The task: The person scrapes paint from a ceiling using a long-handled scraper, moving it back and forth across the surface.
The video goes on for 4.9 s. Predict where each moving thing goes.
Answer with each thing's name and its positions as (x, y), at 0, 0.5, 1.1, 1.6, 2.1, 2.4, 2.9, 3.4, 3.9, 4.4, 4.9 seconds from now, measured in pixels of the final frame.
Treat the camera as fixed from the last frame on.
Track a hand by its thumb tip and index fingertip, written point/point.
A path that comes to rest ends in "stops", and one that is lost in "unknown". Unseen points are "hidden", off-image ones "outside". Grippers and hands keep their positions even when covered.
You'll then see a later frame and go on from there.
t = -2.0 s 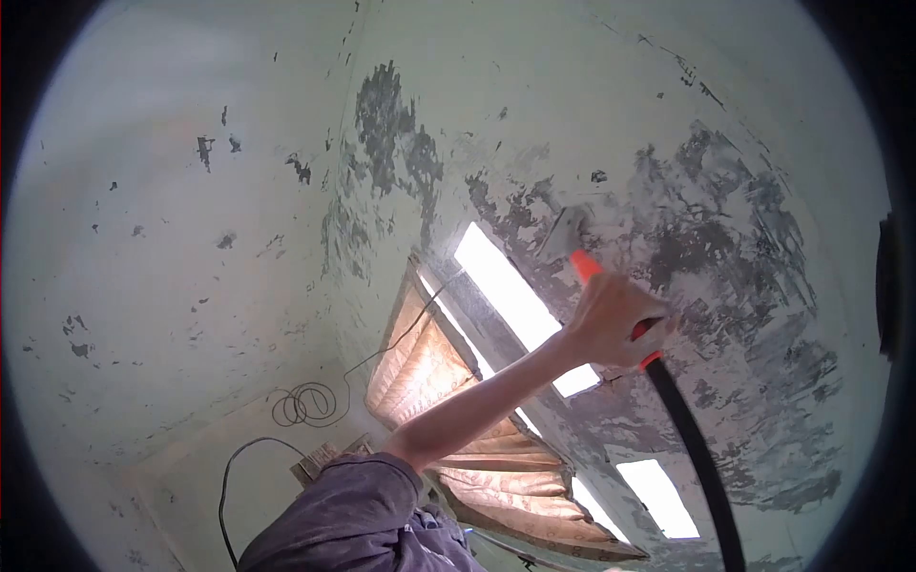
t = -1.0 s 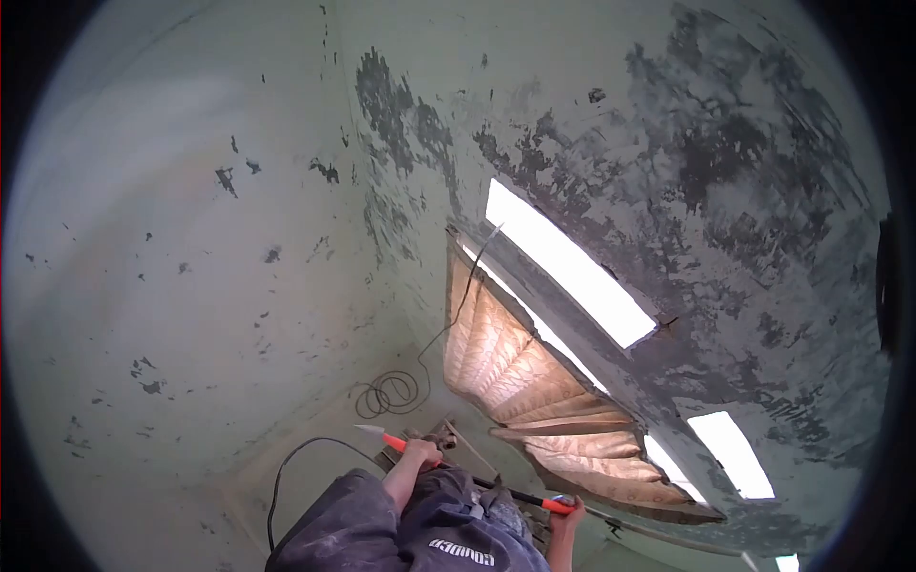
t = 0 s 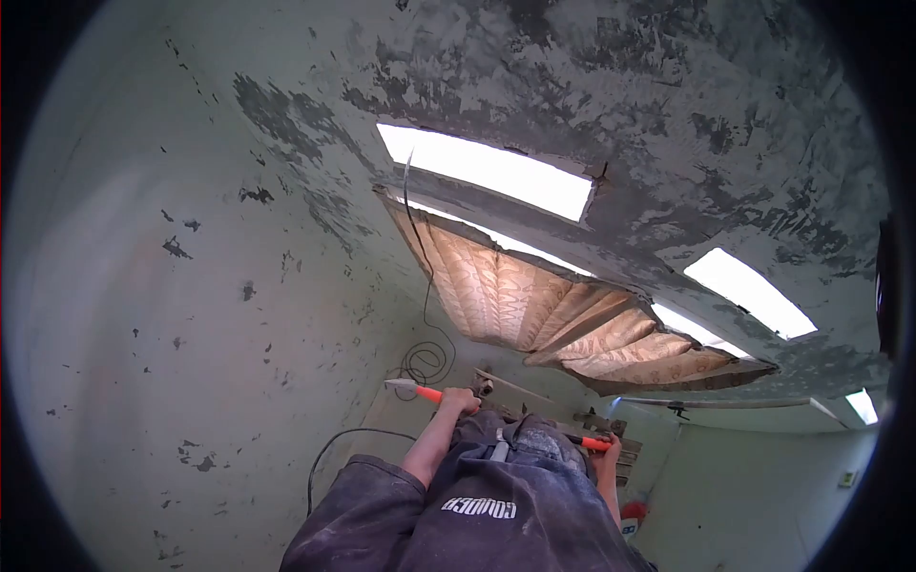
long-handled orange and black scraper: (498, 416) (504, 418) (498, 417) (531, 427) (533, 430) (546, 439) (611, 455) (676, 502) (801, 455) (674, 374) (694, 359)
left hand: (477, 403)/(468, 400) (477, 405)/(462, 404) (478, 407)/(465, 405) (477, 406)/(468, 403) (481, 408)/(483, 401) (498, 405)/(499, 398) (585, 404)/(568, 398) (710, 485)/(704, 477) (694, 476)/(683, 475) (563, 432)/(539, 439) (590, 406)/(566, 417)
right hand: (613, 432)/(609, 440) (614, 423)/(610, 429) (611, 435)/(605, 441) (615, 442)/(607, 446) (614, 454)/(604, 455) (617, 458)/(606, 458) (697, 517)/(676, 513) (661, 519)/(653, 506) (817, 476)/(818, 458) (768, 343)/(751, 320) (784, 331)/(770, 317)

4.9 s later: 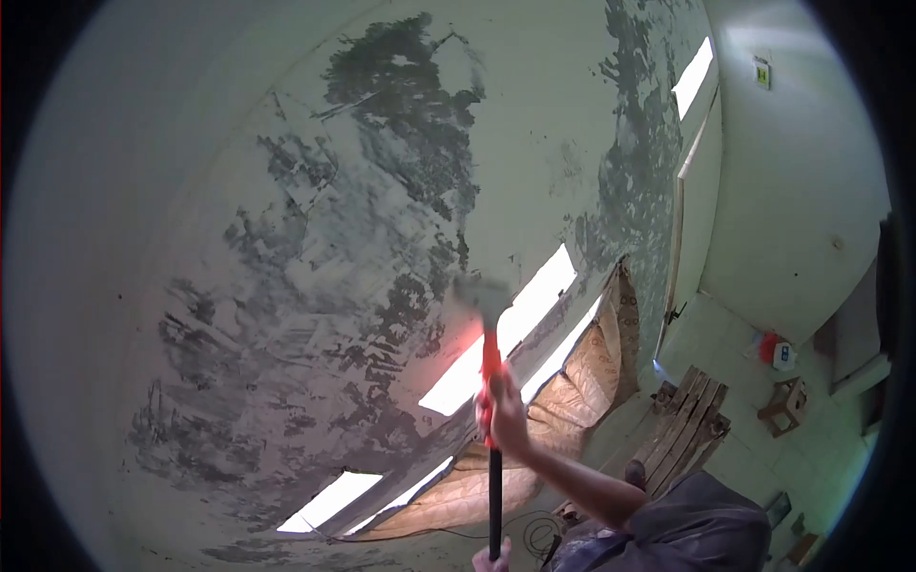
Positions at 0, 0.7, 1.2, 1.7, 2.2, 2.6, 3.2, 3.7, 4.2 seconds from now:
long-handled orange and black scraper: (495, 463) (489, 474) (435, 521) (448, 507) (463, 490) (476, 474) (474, 478) (488, 452) (486, 476)
left hand: (508, 538)/(508, 556) (500, 550)/(494, 567) outside unknown
right hand: (498, 369)/(482, 379) (499, 372)/(481, 383) (437, 400)/(427, 409) unknown

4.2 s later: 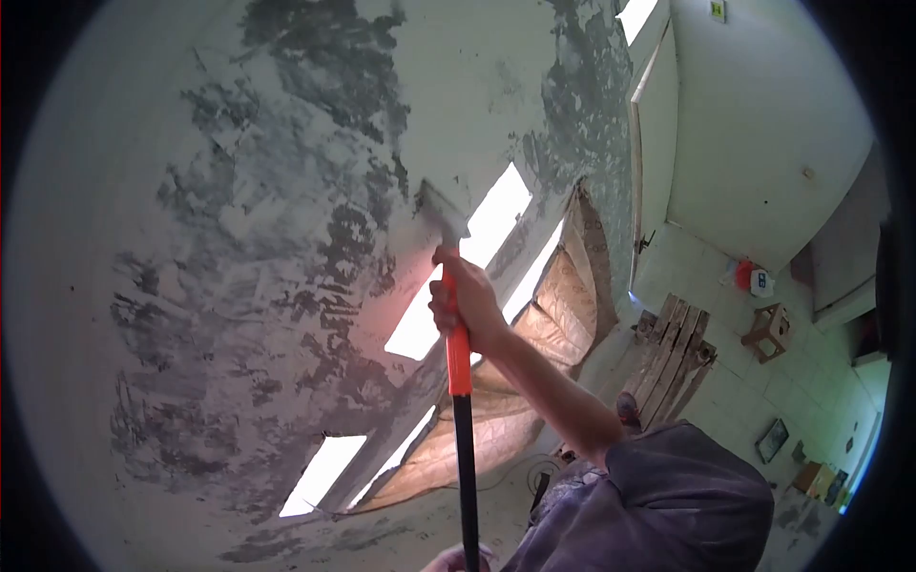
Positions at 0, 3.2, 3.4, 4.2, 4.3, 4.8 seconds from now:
long-handled orange and black scraper: (462, 415) (395, 446) (394, 461) (415, 438) (425, 409) (423, 448)
left hand: (482, 570)/(486, 547) (420, 570)/outside outside (446, 553)/outside (454, 533)/(445, 556) (458, 571)/outside
right hand: (446, 243)/(437, 255) (411, 272)/(383, 302) (411, 286)/(386, 317) (420, 262)/(394, 291) (438, 227)/(413, 252) (430, 269)/(405, 295)

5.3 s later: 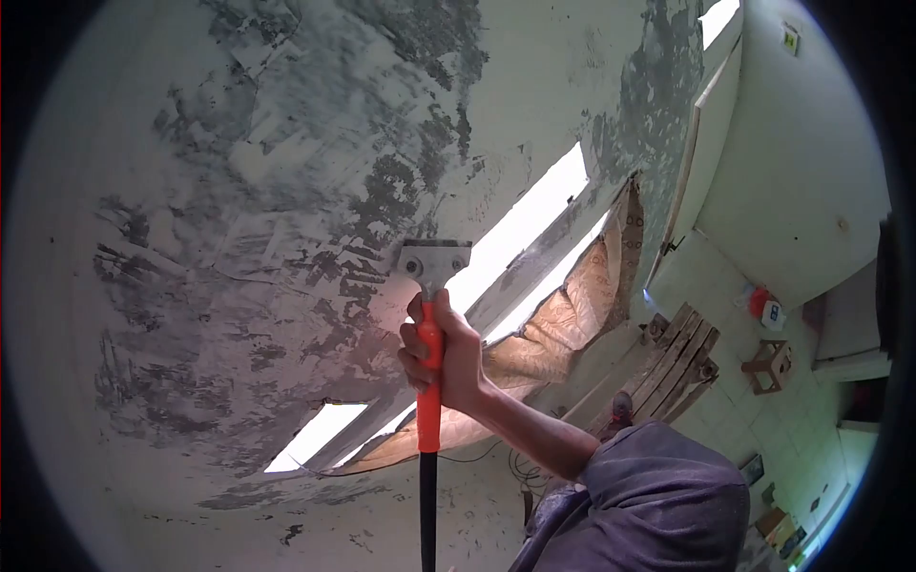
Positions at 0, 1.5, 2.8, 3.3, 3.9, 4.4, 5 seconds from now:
long-handled orange and black scraper: (428, 470) (388, 494) (429, 461) (467, 413) (450, 437) (459, 437) (473, 426)
left hand: (451, 568)/outside (414, 553)/(408, 568) (452, 523)/(450, 538) (467, 511)/(463, 525) (453, 533)/(451, 542) (466, 531)/(464, 540) (479, 523)/(475, 534)
right hand: (449, 288)/(420, 322) (376, 376)/(358, 397) (425, 320)/(403, 350) (488, 242)/(460, 276) (459, 280)/(432, 303) (465, 272)/(433, 293) (487, 241)/(455, 268)

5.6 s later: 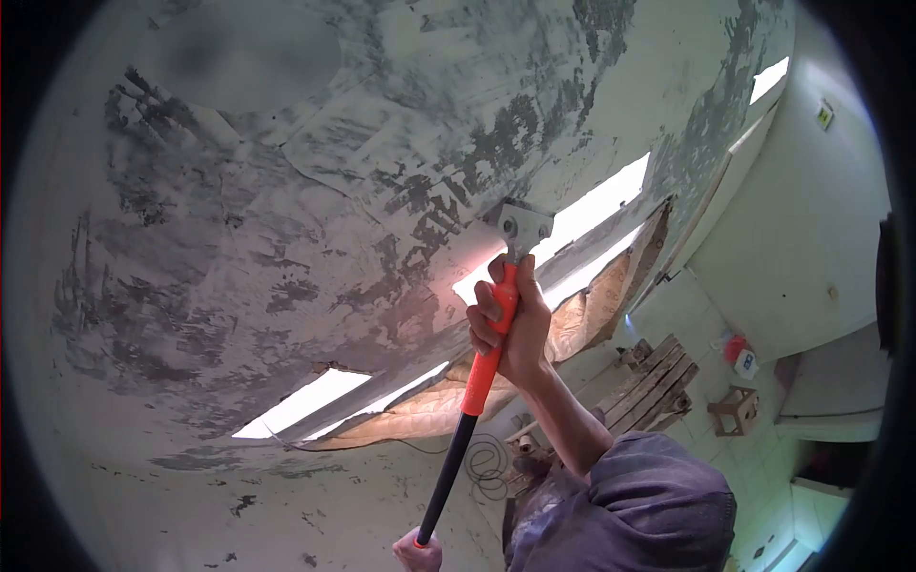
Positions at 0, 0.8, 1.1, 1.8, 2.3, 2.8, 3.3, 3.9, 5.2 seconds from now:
long-handled orange and black scraper: (462, 432) (525, 378) (515, 407) (521, 390) (535, 395) (551, 382) (567, 361) (583, 351) (581, 362)
left hand: (433, 529)/(429, 544) (477, 496)/(473, 507) (489, 513)/(484, 522) (489, 500)/(486, 510) (504, 503)/(503, 512) (512, 504)/(509, 509) (522, 495)/(518, 495) (541, 487)/(537, 494) (541, 488)/(534, 498)
right hand: (537, 255)/(499, 278) (602, 187)/(568, 201) (581, 216)/(544, 240) (597, 200)/(558, 224) (603, 191)/(567, 218) (622, 173)/(586, 200) (638, 154)/(604, 174) (643, 148)/(611, 169) (648, 157)/(613, 177)

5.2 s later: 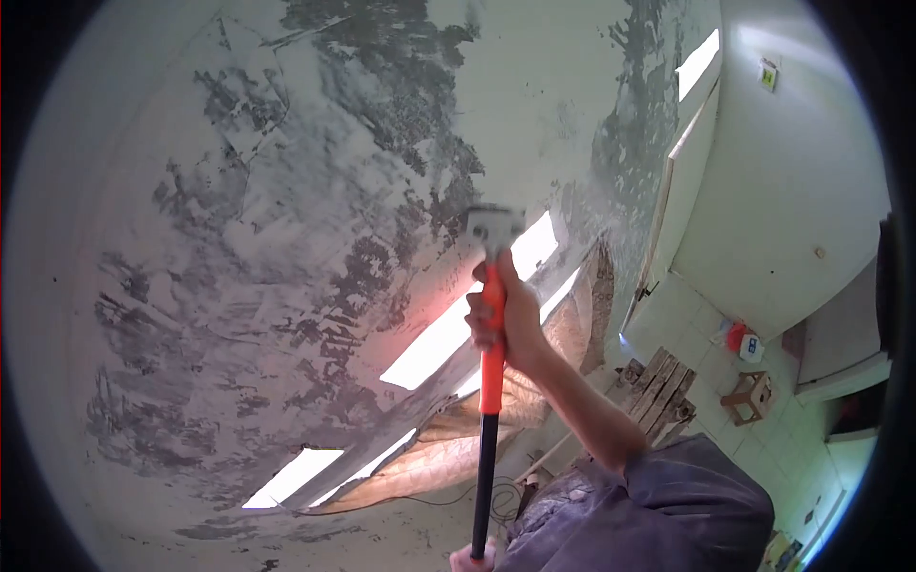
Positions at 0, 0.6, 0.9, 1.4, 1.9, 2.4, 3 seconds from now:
long-handled orange and black scraper: (488, 432) (480, 433) (476, 442) (478, 432) (504, 370) (506, 425) (544, 373)
left hand: (495, 533)/(494, 541) (480, 538)/(482, 545) (480, 542)/(481, 541) (476, 534)/(476, 540) (486, 513)/(485, 514) (514, 519)/(514, 539) (547, 449)/(550, 466)
right hand: (512, 239)/(479, 270) (507, 259)/(479, 295) (492, 298)/(466, 305) (487, 302)/(469, 307) (535, 212)/(506, 228) (502, 285)/(487, 294) (549, 228)/(519, 239)

